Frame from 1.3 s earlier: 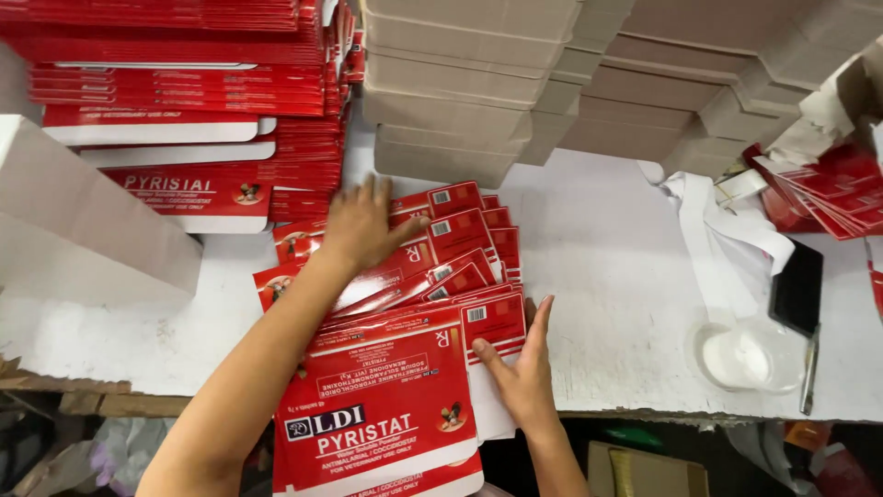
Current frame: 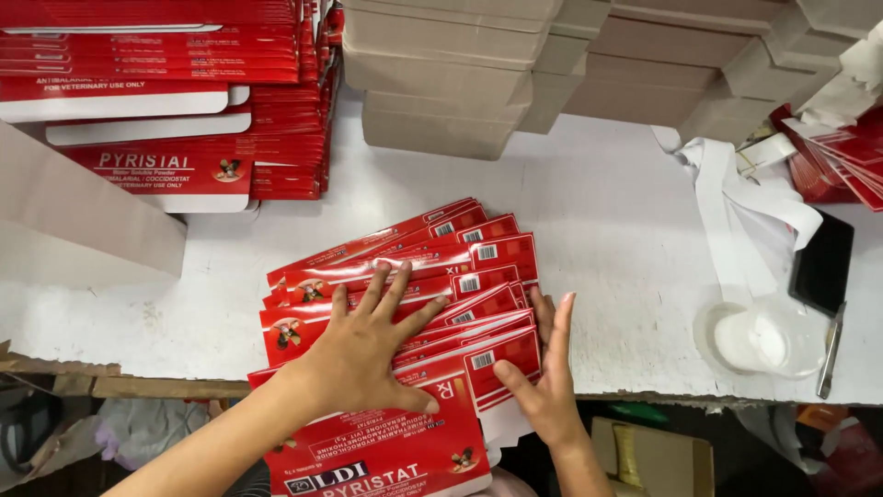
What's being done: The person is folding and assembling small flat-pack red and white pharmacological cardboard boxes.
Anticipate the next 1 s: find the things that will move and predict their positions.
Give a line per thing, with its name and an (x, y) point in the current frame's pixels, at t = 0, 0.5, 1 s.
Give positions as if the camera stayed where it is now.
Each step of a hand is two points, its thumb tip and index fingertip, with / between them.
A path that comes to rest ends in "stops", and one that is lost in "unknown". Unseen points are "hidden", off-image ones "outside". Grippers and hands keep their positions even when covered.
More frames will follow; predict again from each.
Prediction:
left hand: (433, 417)/(438, 294) (418, 427)/(408, 307) (420, 438)/(422, 292)
right hand: (501, 359)/(569, 294) (605, 343)/(580, 281) (558, 326)/(581, 291)

